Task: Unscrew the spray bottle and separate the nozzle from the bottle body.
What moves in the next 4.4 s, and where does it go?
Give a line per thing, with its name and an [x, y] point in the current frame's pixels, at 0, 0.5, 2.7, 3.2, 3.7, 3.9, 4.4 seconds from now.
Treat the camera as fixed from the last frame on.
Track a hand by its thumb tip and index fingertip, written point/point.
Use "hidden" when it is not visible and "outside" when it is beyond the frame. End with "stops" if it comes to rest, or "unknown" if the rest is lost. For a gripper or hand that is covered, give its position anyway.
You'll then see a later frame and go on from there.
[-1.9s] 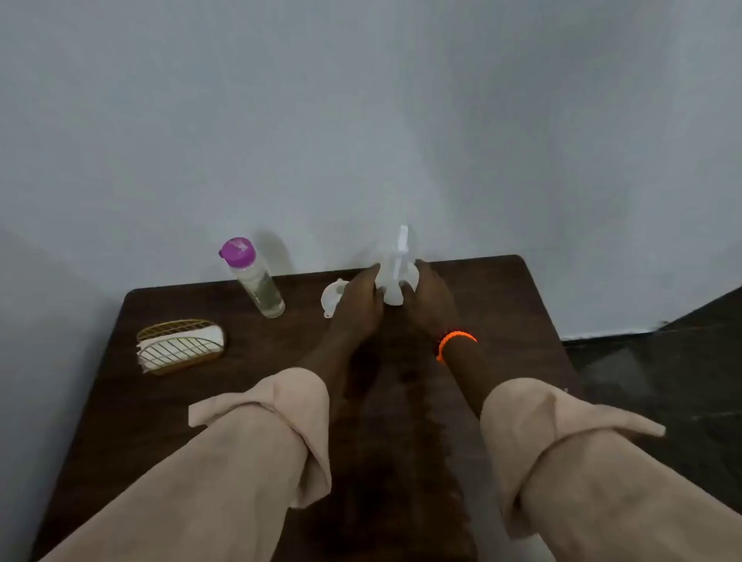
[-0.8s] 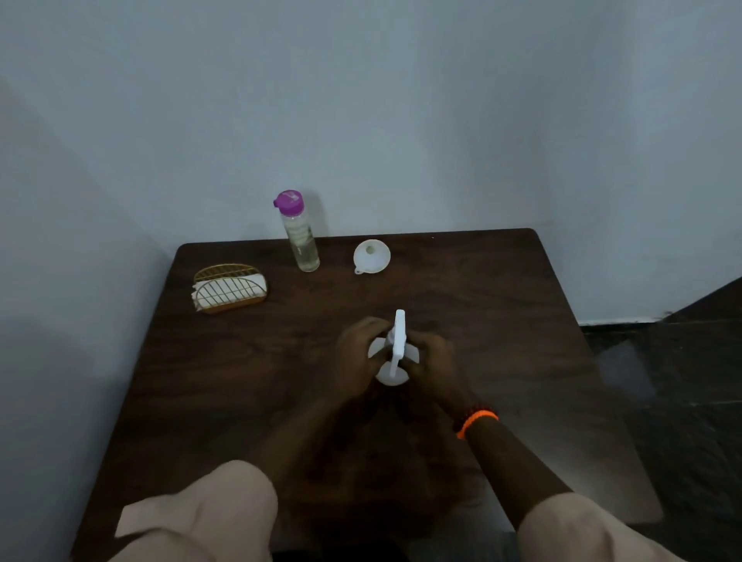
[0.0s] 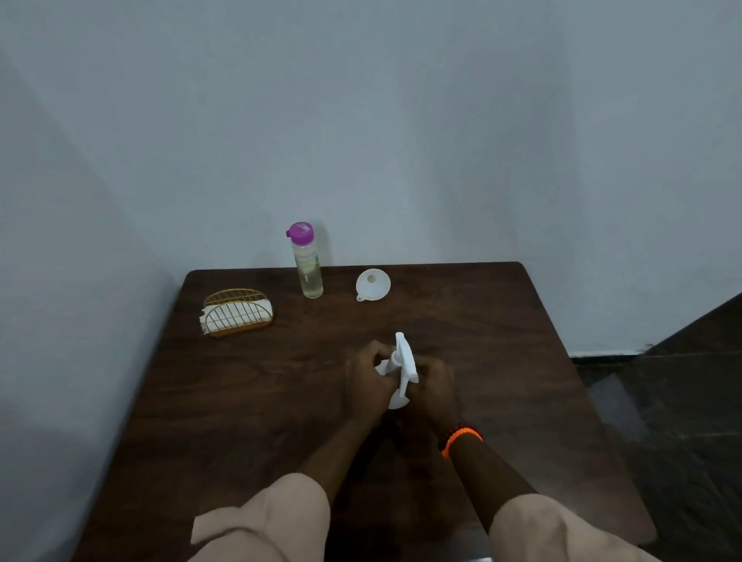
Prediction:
translucent white spray bottle body: [397, 386] [393, 387] hidden [390, 383] [390, 387] [385, 397] [379, 405]
white spray nozzle with tube: [403, 358] [404, 358] hidden [278, 350] [284, 364] stops
left hand: [409, 358]/[396, 366] [394, 367]/[379, 342] unknown

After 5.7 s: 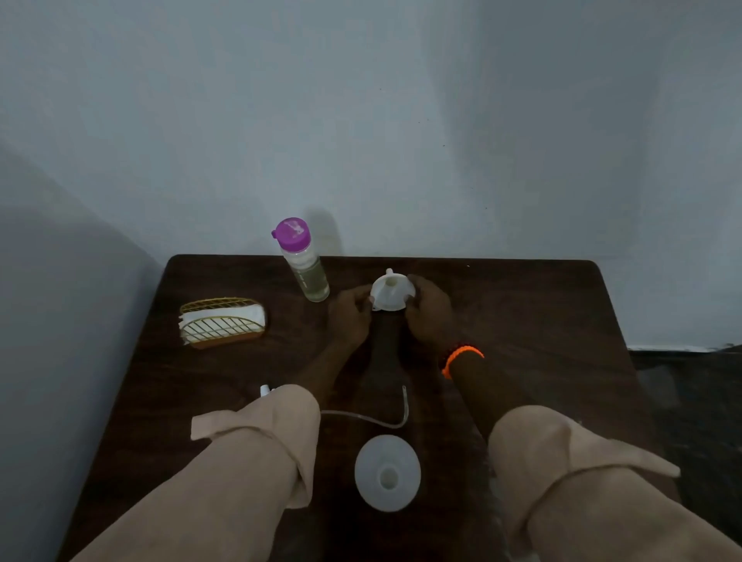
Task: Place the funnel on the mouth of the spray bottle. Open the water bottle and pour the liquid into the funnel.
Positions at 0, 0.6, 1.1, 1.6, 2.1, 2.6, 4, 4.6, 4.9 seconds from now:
white plastic funnel: [392, 292] [401, 408] [393, 508] [393, 487] [388, 484] stops
clear slim water bottle: [307, 271] [307, 271] [307, 271] [307, 271] [307, 271] [307, 271] [343, 317] [345, 324] [343, 335]
purple bottle cap: [292, 234] [292, 234] [292, 234] [292, 234] [292, 234] [292, 234] [335, 279] [329, 272] [329, 281]
left hand: [370, 298]/[375, 290] [356, 390]/[364, 364] [347, 495]/[359, 470] [350, 474]/[360, 453] [349, 473]/[355, 460] [326, 420]/[333, 421] [357, 299]/[340, 255] [334, 295]/[304, 259] [357, 307]/[319, 247]
right hand: [413, 301]/[415, 281] [445, 395]/[440, 371] [433, 490]/[423, 468] [431, 479]/[420, 460] [429, 481]/[426, 474] [434, 419]/[431, 419] [334, 317]/[333, 287] [314, 321]/[333, 288] [313, 325]/[328, 289]

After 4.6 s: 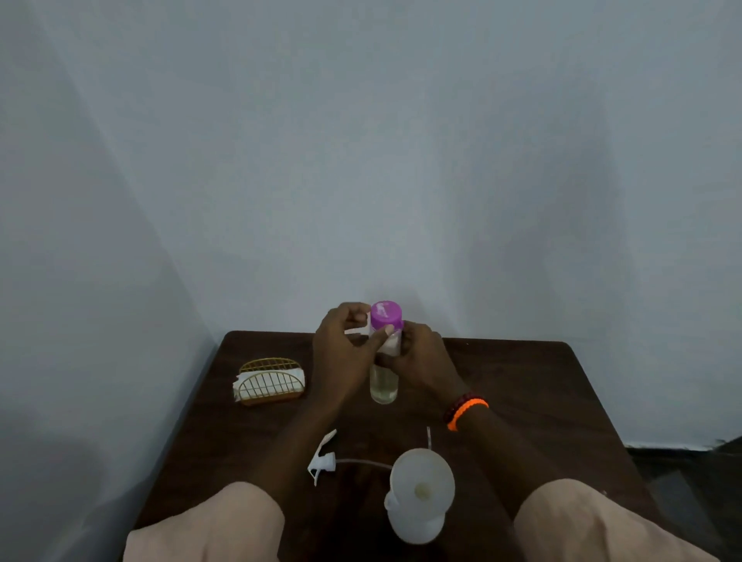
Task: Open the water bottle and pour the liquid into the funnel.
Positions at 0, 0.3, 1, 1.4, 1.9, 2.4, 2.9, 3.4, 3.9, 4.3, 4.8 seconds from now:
clear slim water bottle: [385, 364] [384, 370] [393, 374] [397, 375] [401, 375] [413, 364] [423, 367] [465, 370] [503, 441] [493, 452] [497, 442]
purple bottle cap: [386, 314] [386, 319] [394, 321] [397, 325] [399, 318] [360, 374] [363, 402] stops
left hand: [388, 329]/[368, 309] [403, 334]/[377, 302] [393, 332]/[373, 304] [406, 338]/[384, 303] [410, 330]/[390, 299] [370, 386]/[360, 361] [369, 416]/[360, 391] [370, 432]/[371, 456] [393, 472]/[397, 479] stops
right hand: [371, 351]/[379, 335] [372, 352]/[377, 334] [381, 363]/[384, 342] [383, 365]/[390, 342] [386, 371]/[393, 349] [401, 369]/[411, 351] [409, 373]/[421, 354] [448, 375]/[463, 356] [485, 456]/[491, 412] [476, 473]/[471, 411] [475, 468]/[462, 412]

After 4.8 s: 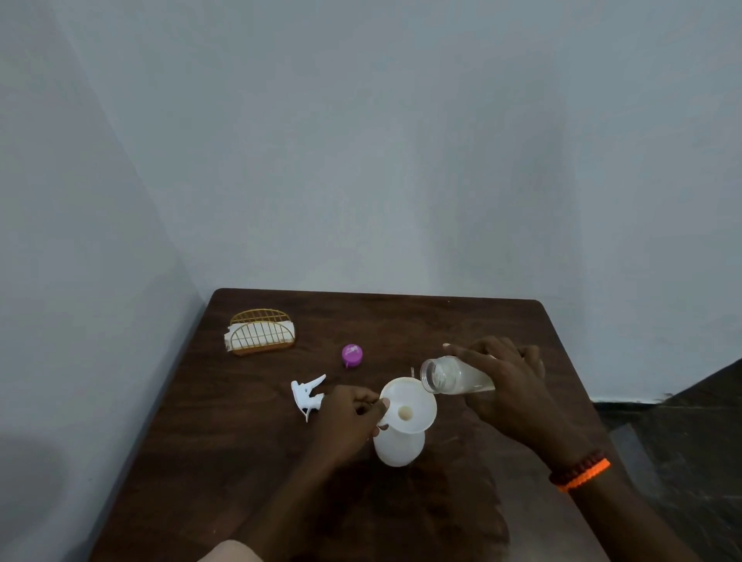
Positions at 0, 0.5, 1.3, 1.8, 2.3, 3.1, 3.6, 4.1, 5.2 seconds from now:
clear slim water bottle: [478, 371] [486, 367] [488, 363] [494, 360] [499, 358] [507, 353] [508, 353] [512, 347] [519, 341]
right hand: [458, 395]/[447, 346] [466, 396]/[448, 346] [469, 392]/[450, 343] [478, 389]/[456, 341] [484, 390]/[461, 340] [489, 383]/[466, 337] [491, 384]/[467, 337] [496, 378]/[471, 332] [502, 370]/[475, 326]

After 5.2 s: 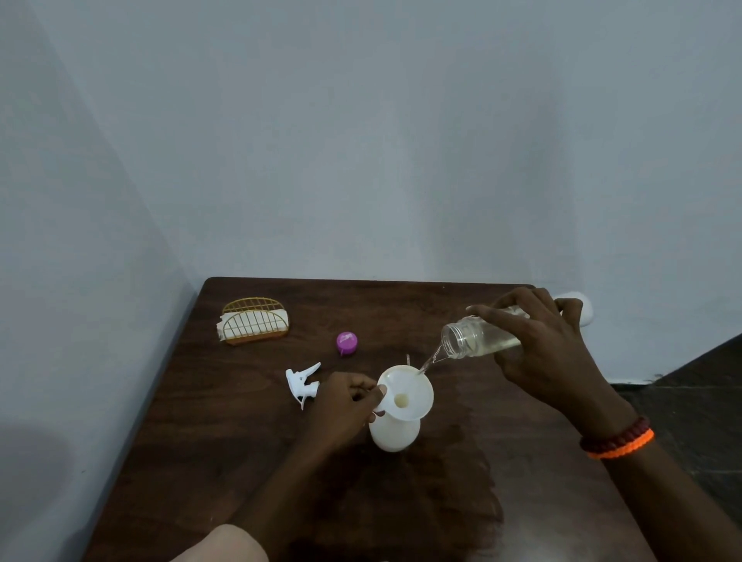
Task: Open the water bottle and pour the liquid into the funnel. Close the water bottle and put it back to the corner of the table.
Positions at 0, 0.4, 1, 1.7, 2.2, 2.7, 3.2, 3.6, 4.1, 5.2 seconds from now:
clear slim water bottle: [517, 326] [518, 325] [519, 324] [517, 326] [502, 340] [449, 379] [455, 380] [455, 369] [454, 358] [477, 355]
purple bottle cap: [347, 342] [347, 342] [347, 342] [347, 342] [347, 342] [347, 342] [347, 342] [352, 338] [385, 312] [482, 322]
left hand: [382, 388]/[385, 392] [381, 388]/[383, 391] [382, 387]/[383, 391] [380, 386]/[383, 392] [380, 389]/[381, 392] [380, 388]/[381, 394] [370, 368]/[366, 396] [358, 347]/[348, 327] [397, 322]/[385, 304] [491, 343]/[507, 313]
right hand: [499, 355]/[473, 312] [500, 353]/[474, 312] [501, 353]/[474, 312] [498, 354]/[471, 314] [484, 368]/[459, 327] [432, 393]/[428, 355] [437, 393]/[454, 358] [440, 378]/[456, 347] [439, 366]/[453, 335] [457, 356]/[471, 334]

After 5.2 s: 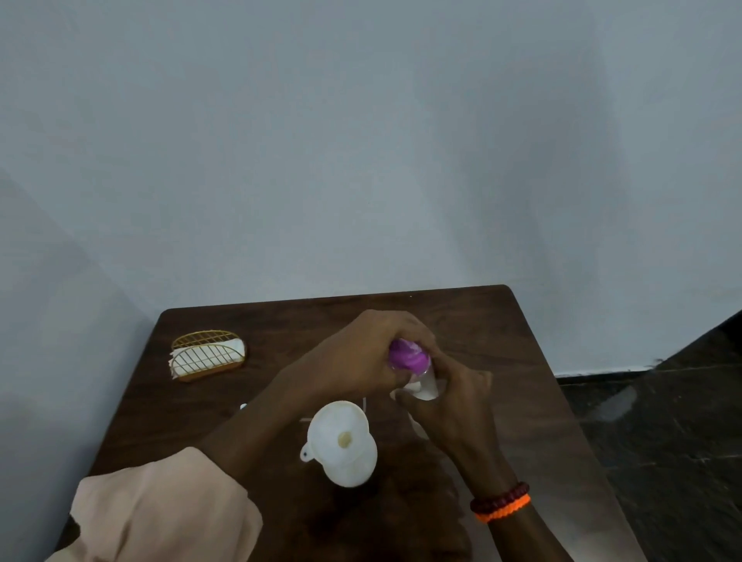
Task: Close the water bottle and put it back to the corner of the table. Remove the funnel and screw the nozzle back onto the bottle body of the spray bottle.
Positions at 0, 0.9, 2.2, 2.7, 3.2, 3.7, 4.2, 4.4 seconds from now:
clear slim water bottle: [422, 384] [430, 385] [294, 275] [290, 287] stops
purple bottle cap: [408, 356] [428, 333] [291, 239] [281, 255] stops
left hand: [420, 379]/[437, 342] [410, 346]/[398, 301] [291, 255]/[282, 232] [282, 274]/[273, 251] [279, 304]/[276, 302] [312, 413]/[317, 425] [314, 414]/[322, 417] [315, 414]/[321, 420]
right hand: [396, 389]/[410, 363] [406, 378]/[421, 350] [283, 273]/[296, 244] [281, 287]/[290, 264] [317, 300]/[337, 292] [364, 407]/[366, 431] [372, 412]/[367, 428] [374, 412]/[367, 428]

